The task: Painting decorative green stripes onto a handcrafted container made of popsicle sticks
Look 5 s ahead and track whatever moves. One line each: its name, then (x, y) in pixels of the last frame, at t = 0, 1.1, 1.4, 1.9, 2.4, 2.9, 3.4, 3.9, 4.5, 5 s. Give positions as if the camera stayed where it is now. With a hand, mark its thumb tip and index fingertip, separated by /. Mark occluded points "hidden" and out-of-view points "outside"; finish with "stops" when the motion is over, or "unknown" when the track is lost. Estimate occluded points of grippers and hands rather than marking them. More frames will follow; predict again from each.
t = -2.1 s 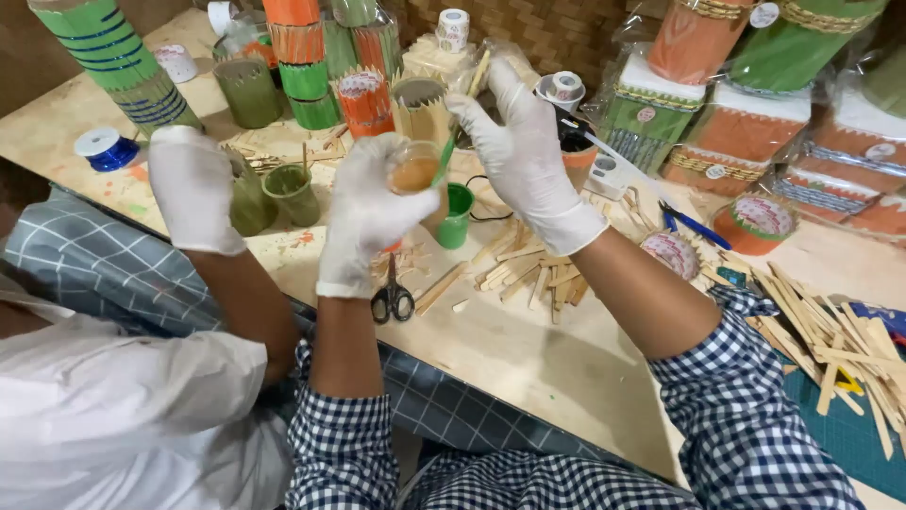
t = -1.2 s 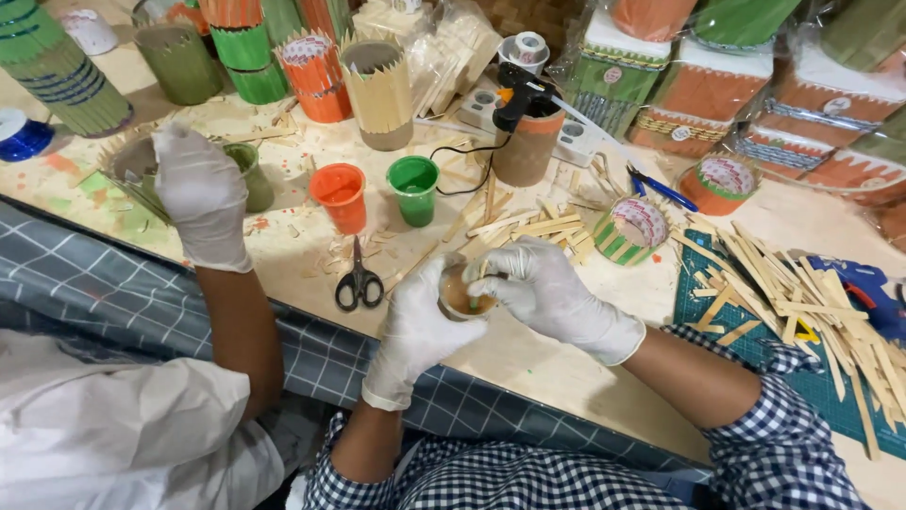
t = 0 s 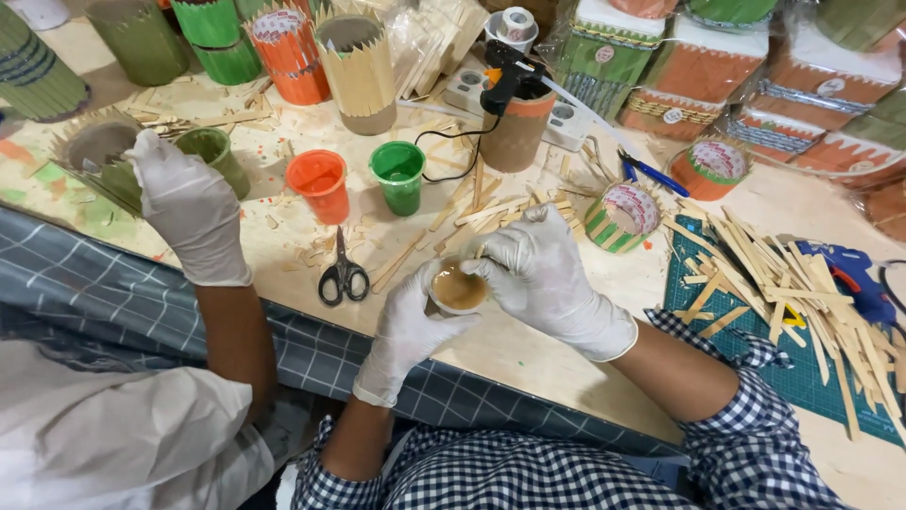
green-stained paintbrush: (474, 261) (500, 230) (493, 249) (496, 258) (511, 230) (518, 238) (523, 248) (527, 234) (528, 237) (515, 246)
left hand: (478, 317)/(460, 267) (480, 318)/(463, 264) (485, 316)/(465, 263) (480, 321)/(447, 255) (485, 322)/(454, 252) (481, 320)/(452, 254) (479, 317)/(450, 253) (475, 305)/(444, 250) stops
right hand: (457, 266)/(487, 268) (512, 201)/(523, 205) (465, 233)/(488, 230) (483, 246)/(501, 241) (520, 201)/(532, 204) (507, 232)/(527, 229) (511, 242)/(528, 252) (527, 217)/(538, 221) (528, 219)/(530, 232) (514, 246)/(510, 253)

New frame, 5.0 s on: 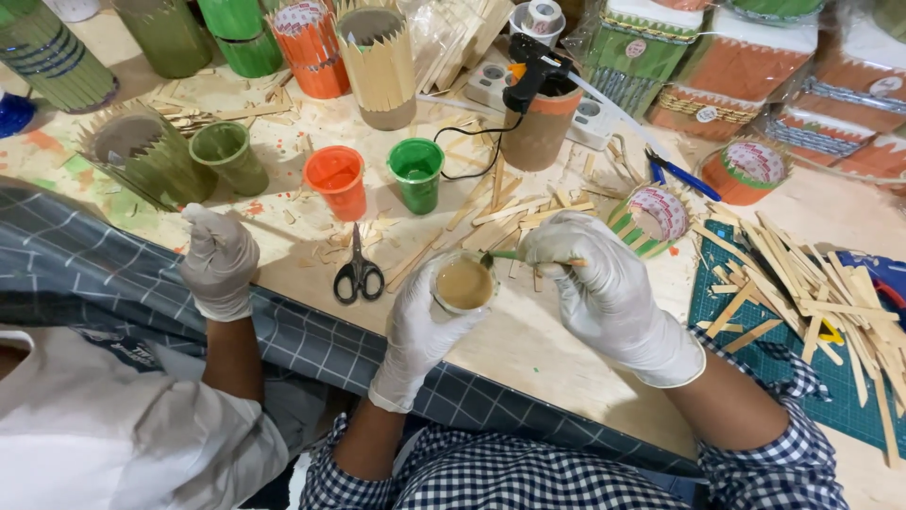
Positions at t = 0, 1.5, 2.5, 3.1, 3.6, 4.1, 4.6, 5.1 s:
clear plastic cup of brownish water: (462, 285) (462, 286) (463, 285) (455, 271) stops
green-stained paintbrush: (532, 258) (546, 263) (527, 273) (539, 247) (550, 222) (562, 235) stops
left hand: (492, 308)/(454, 251) (488, 309)/(454, 251) (487, 312)/(452, 254) (484, 295)/(445, 240) (483, 292)/(440, 237) stops
right hand: (532, 259)/(527, 264) (546, 264)/(534, 268) (527, 278)/(524, 279) (537, 246)/(538, 245) (550, 200)/(563, 197) (562, 212)/(583, 215) (532, 229)/(557, 226) (535, 221)/(560, 222)

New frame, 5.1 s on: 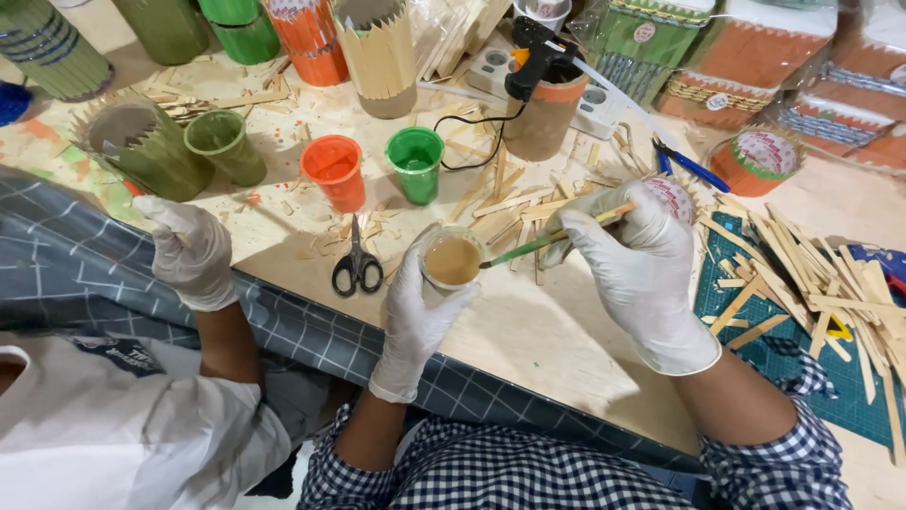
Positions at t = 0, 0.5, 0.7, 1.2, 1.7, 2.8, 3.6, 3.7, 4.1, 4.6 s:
green-stained paintbrush: (558, 235) (577, 235) (620, 227) (418, 168) (399, 214) (595, 238) (583, 262) (565, 263) (557, 270) (568, 276)
right hand: (533, 217)/(559, 218) (553, 220)/(580, 217) (642, 211)/(654, 207) (450, 175)/(438, 159) (460, 220)/(439, 204) (617, 225)/(615, 225) (602, 256)/(586, 263) (584, 261)/(567, 266) (580, 267)/(558, 274) (587, 274)/(568, 280)

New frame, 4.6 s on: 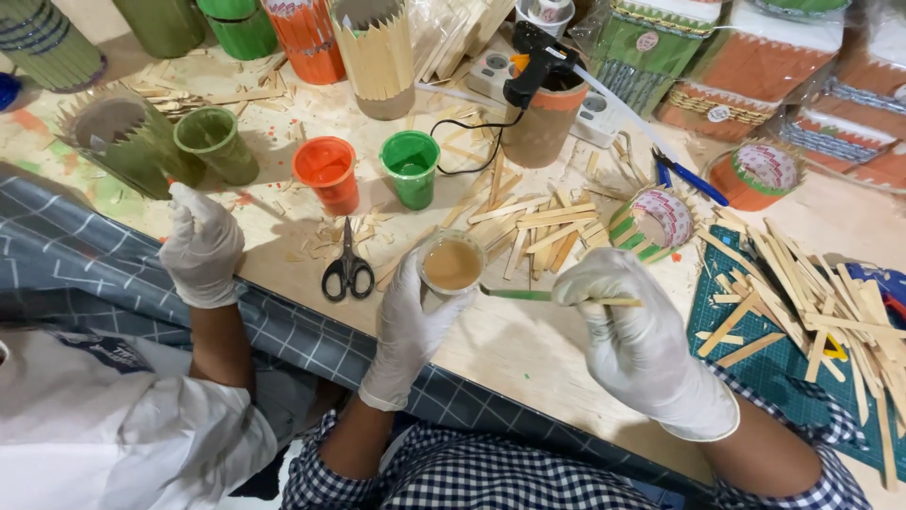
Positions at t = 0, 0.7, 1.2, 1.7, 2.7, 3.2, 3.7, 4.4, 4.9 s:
green-stained paintbrush: (561, 296) (562, 292) (567, 253) (511, 195) (465, 284) (456, 295) (472, 325) (510, 316) (536, 312)
right hand: (579, 296)/(560, 299) (572, 292)/(569, 284) (610, 258)/(585, 248) (549, 162)/(525, 178) (466, 283)/(475, 291) (461, 299)/(458, 297) (478, 336)/(476, 328) (524, 326)/(517, 323) (544, 313)/(536, 315)

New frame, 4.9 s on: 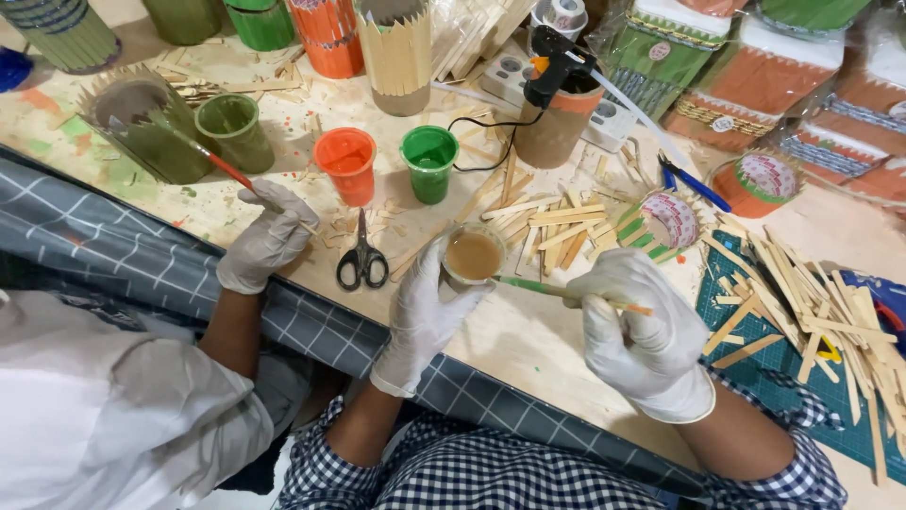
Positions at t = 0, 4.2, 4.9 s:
clear plastic cup of brownish water: (471, 256) (342, 87) (342, 87)
green-stained paintbrush: (572, 295) outside outside
short green-striped popsicle stick container: (658, 227) (658, 227) (675, 295)
left hand: (491, 289)/(455, 226) (605, 204)/(647, 187) (646, 277)/(648, 283)
right hand: (580, 295)/(571, 298) outside outside

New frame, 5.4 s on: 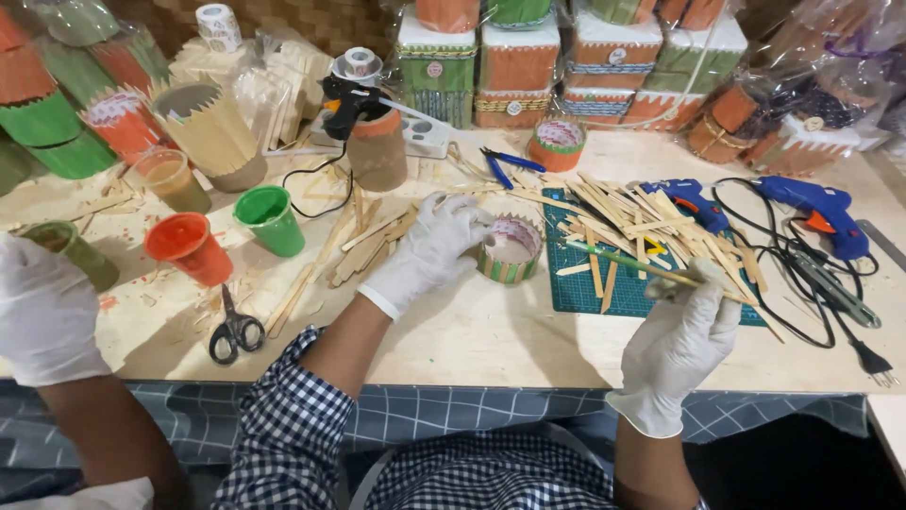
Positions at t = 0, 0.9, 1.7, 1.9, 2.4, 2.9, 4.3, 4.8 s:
green-stained paintbrush: (655, 271) (510, 170) (279, 154) (224, 144) (252, 126) (421, 97) (277, 295) (282, 297)
orange paint cup: (187, 248) (187, 248) (187, 248) (187, 248) (187, 248) (187, 248) (304, 329) (303, 330)
short green-striped popsicle stick container: (508, 249) (483, 221) (477, 215) (478, 210) (450, 207) (446, 225) stops
left hand: (474, 261)/(485, 245) (483, 240)/(486, 221) (252, 241)/(237, 212) outside (145, 245)/(107, 210) (217, 250)/(121, 256) (321, 327)/(258, 307) (319, 326)/(255, 306)
right hand: (713, 287)/(703, 272) (569, 177)/(561, 165) (282, 140)/(274, 140) (233, 117)/(222, 123) (283, 110)/(266, 108) (512, 90)/(489, 82) (273, 289)/(281, 292) (279, 282)/(282, 292)

